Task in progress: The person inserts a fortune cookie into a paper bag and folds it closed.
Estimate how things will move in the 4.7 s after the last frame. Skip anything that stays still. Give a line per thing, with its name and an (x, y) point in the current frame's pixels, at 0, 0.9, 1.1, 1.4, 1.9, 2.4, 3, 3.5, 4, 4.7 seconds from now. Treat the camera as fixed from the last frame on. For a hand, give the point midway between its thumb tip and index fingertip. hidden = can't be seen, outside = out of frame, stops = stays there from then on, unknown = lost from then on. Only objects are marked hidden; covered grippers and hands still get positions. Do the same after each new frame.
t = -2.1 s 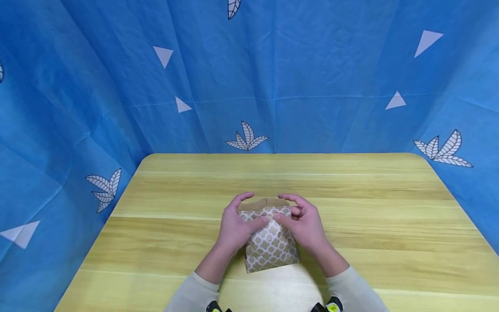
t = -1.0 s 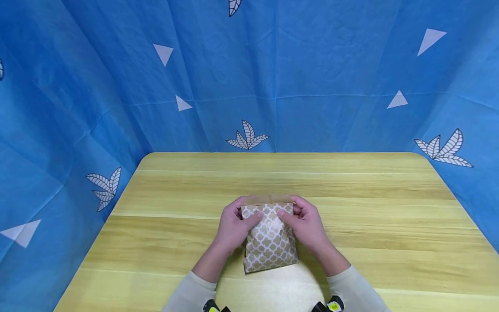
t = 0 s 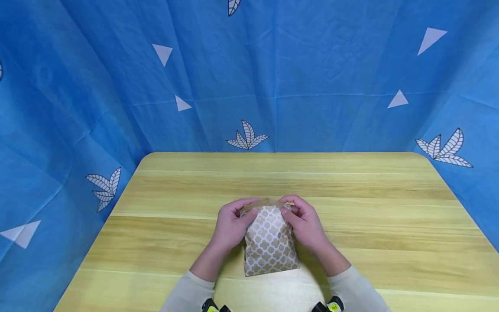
brown and white patterned paper bag: (270, 238) (269, 243) (269, 244) (269, 243) (270, 243) (269, 242) (271, 235) (273, 230) stops

